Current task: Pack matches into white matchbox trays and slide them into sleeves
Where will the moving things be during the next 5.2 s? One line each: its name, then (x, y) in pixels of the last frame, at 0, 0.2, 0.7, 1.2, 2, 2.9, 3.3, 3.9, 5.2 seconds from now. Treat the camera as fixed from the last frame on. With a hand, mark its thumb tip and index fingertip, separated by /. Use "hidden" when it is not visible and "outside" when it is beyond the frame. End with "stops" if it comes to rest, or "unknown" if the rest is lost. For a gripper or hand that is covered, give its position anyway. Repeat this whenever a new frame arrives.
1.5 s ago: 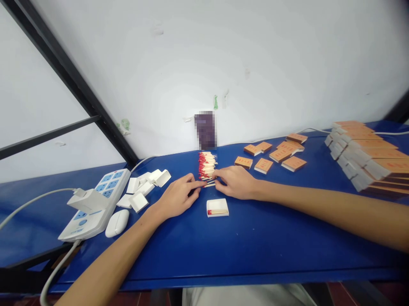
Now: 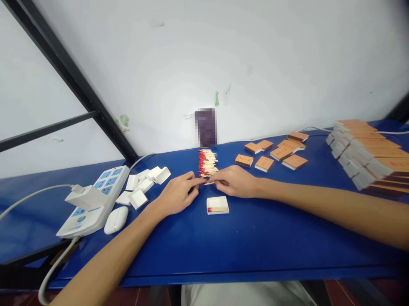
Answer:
right hand: (217, 183)/(208, 184) (218, 184)/(207, 186) (218, 182)/(209, 184) (217, 185)/(208, 187) (216, 186)/(213, 188) (216, 179)/(215, 182) (219, 176)/(215, 174) (218, 176)/(217, 175) (216, 179)/(216, 182)

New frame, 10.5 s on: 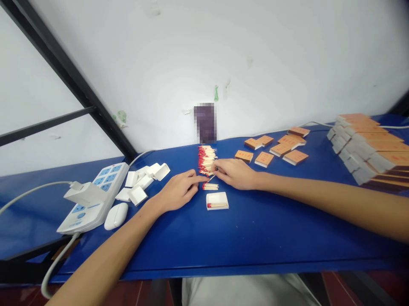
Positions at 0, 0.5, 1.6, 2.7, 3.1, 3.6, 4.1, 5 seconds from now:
left hand: (197, 185)/(210, 180) (196, 186)/(210, 184) (204, 190)/(203, 184) (202, 184)/(203, 185) (202, 185)/(205, 181) stops
right hand: (217, 172)/(217, 174) (216, 175)/(216, 175) (217, 182)/(218, 184) (217, 179)/(219, 182) (215, 179)/(218, 181) (215, 178)/(219, 180) (215, 178)/(220, 181) (211, 181)/(219, 181)

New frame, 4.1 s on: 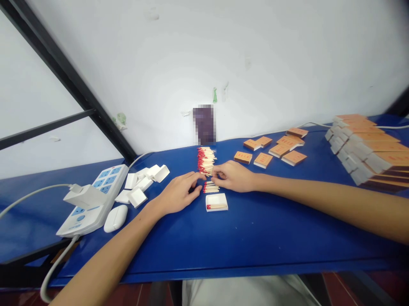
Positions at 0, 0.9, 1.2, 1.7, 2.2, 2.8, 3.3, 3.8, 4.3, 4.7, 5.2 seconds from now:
right hand: (214, 179)/(219, 182) (211, 182)/(219, 182) (212, 184)/(219, 182) (211, 185)/(219, 182) (210, 186)/(218, 182) (209, 188)/(218, 182) (210, 192)/(215, 183) (212, 190)/(215, 187) (214, 186)/(217, 190) (214, 183)/(217, 183) (212, 183)/(213, 181)

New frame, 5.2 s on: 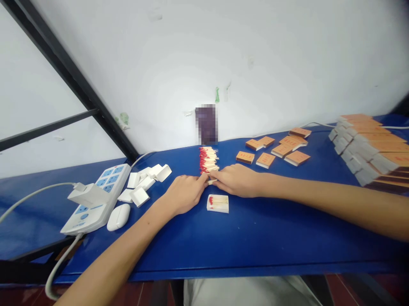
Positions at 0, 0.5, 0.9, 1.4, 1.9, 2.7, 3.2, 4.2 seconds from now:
small bunch of red-tipped matches: (211, 182) (211, 182) (210, 182) (210, 181) (210, 182) (217, 203) stops
left hand: (208, 184)/(205, 182) (208, 184)/(206, 184) (210, 186)/(206, 185) (208, 186)/(204, 186) (207, 186)/(203, 187) (215, 201)/(211, 202) (217, 214)/(207, 200) (212, 206)/(206, 207)
right hand: (215, 183)/(215, 180) (214, 184)/(214, 179) (214, 183)/(214, 180) (214, 183)/(214, 180) (215, 182)/(217, 181) (227, 202)/(238, 205) (225, 201)/(222, 203) (223, 205)/(238, 206)

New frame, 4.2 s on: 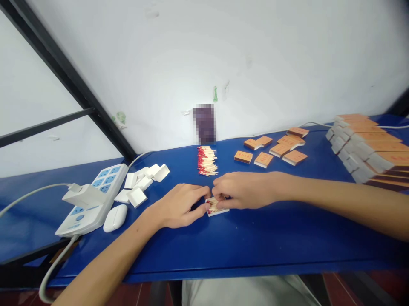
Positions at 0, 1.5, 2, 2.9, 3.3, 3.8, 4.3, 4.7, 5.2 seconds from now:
white matchbox tray: (217, 206) (221, 202) (226, 206) stops
small bunch of red-tipped matches: (215, 204) (221, 201) (225, 206) stops
left hand: (209, 206)/(204, 207) (200, 187)/(201, 188) (200, 188)/(202, 190) (197, 181)/(201, 173) (197, 182)/(200, 177) (198, 183)/(200, 178) (198, 182)/(201, 182) (197, 183)/(203, 177) (196, 183)/(207, 178)
right hand: (221, 205)/(235, 205) (227, 208)/(230, 197) (227, 209)/(232, 199) (213, 175)/(215, 172) (213, 176)/(215, 175) (214, 177)/(215, 177) (213, 179)/(214, 179) (218, 179)/(216, 177) (217, 178)/(214, 178)

